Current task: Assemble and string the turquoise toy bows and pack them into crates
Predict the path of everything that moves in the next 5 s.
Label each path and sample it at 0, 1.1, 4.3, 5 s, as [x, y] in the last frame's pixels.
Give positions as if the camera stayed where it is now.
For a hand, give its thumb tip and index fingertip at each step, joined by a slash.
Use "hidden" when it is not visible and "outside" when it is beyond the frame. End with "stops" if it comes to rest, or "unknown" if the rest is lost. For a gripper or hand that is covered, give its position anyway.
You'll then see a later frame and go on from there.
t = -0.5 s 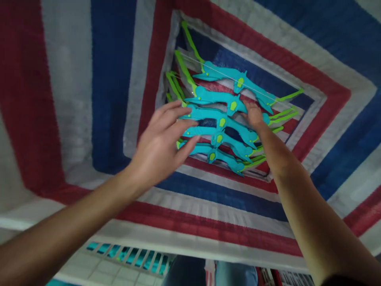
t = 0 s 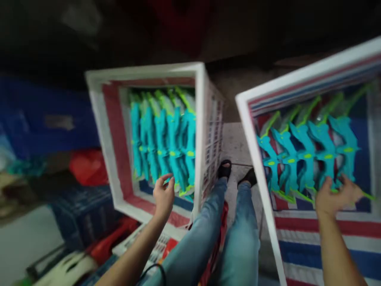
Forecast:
turquoise toy bow with green tips: hidden [151, 146] [278, 158] [279, 161]
left hand: [174, 177]/[175, 174] [150, 160]/[152, 156] [276, 156]/[282, 136] [314, 158]/[310, 152]
right hand: [326, 176]/[341, 165] [161, 142]/[160, 138] [274, 193]/[271, 188] [282, 168]/[291, 164]

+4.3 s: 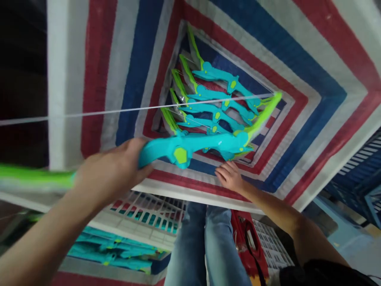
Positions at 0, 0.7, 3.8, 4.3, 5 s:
turquoise toy bow with green tips: [180, 154] [214, 132] stops
turquoise toy bow with green tips: hidden hidden [219, 112] [227, 101] [227, 98]
left hand: [158, 168]/[143, 150] [185, 136]/[185, 130] unknown
right hand: [216, 171]/[213, 169] [218, 137]/[221, 127] [226, 121]/[231, 114] [232, 110]/[238, 102] [232, 127]/[228, 112]

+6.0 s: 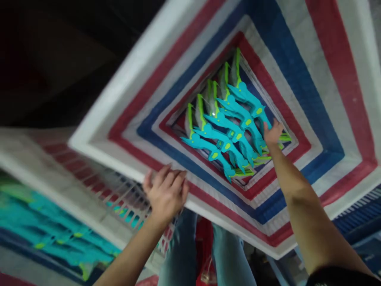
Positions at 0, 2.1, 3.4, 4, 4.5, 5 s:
turquoise toy bow with green tips: hidden outside [215, 160] [226, 149] stops
turquoise toy bow with green tips: hidden outside hidden hidden [216, 160] [267, 138]
turquoise toy bow with green tips: hidden outside hidden hidden [194, 169] [236, 142]
left hand: [184, 178]/[187, 172] outside unknown
right hand: [263, 123]/[273, 119] outside [221, 168]/[226, 163] [229, 157]/[235, 150] [265, 189]/[262, 179] [250, 153]/[252, 143]

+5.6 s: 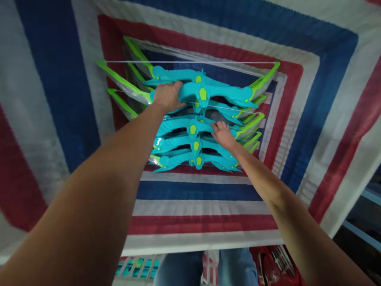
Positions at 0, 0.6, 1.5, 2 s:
turquoise toy bow with green tips: [202, 94] [201, 106] outside hidden
left hand: [183, 102]/[177, 84] [193, 115]/[185, 91] outside outside
right hand: [212, 133]/[210, 123] [211, 132]/[209, 122] outside/[30, 273] [122, 260]/[130, 247]

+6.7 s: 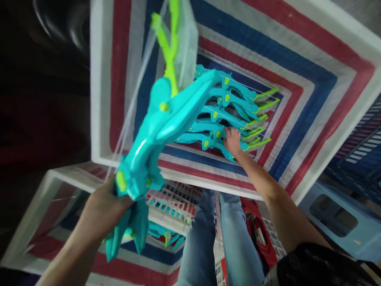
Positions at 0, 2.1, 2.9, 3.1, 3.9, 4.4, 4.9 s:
turquoise toy bow with green tips: [128, 179] [185, 120] [220, 119] [219, 118] [217, 121] [218, 121] [217, 117]
turquoise toy bow with green tips: [149, 181] hidden [236, 73] [236, 73] [231, 79] [232, 78] [232, 74]
left hand: [143, 183]/[137, 179] [169, 120]/[164, 114] [212, 116]/[214, 105] [212, 116]/[213, 104] [211, 119]/[211, 109] [211, 120]/[212, 107] [207, 131]/[202, 120]

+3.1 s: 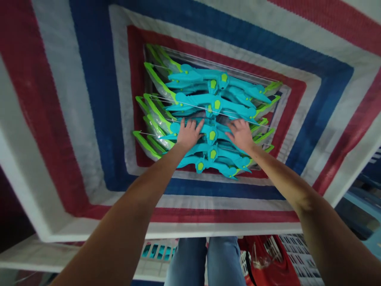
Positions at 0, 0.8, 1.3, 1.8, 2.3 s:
left hand: [203, 134]/[203, 119] [202, 137]/[201, 124] [203, 138]/[202, 122] [199, 158]/[191, 144] outside
right hand: [225, 131]/[225, 121] [219, 87]/[226, 77] [218, 87]/[226, 75] [230, 122]/[235, 112] [187, 233]/[187, 220]

